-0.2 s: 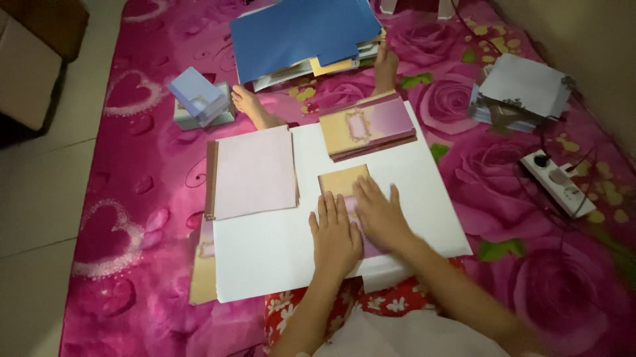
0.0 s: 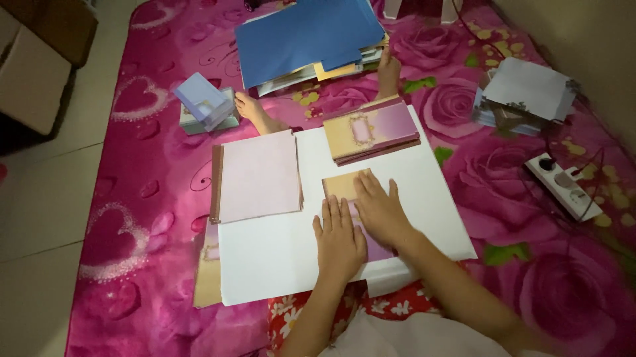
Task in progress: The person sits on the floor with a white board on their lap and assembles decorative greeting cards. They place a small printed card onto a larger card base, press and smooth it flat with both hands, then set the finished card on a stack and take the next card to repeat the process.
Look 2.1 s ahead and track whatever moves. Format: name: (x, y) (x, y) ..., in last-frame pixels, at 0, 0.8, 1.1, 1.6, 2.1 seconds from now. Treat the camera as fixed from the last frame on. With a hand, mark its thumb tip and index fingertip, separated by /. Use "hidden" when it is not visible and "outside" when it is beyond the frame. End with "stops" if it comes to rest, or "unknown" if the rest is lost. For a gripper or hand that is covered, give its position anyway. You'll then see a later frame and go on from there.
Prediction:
right hand: (357, 201)/(356, 181) (369, 240)/(365, 216) (358, 200)/(355, 180) (360, 205)/(357, 185) (366, 234)/(362, 211)

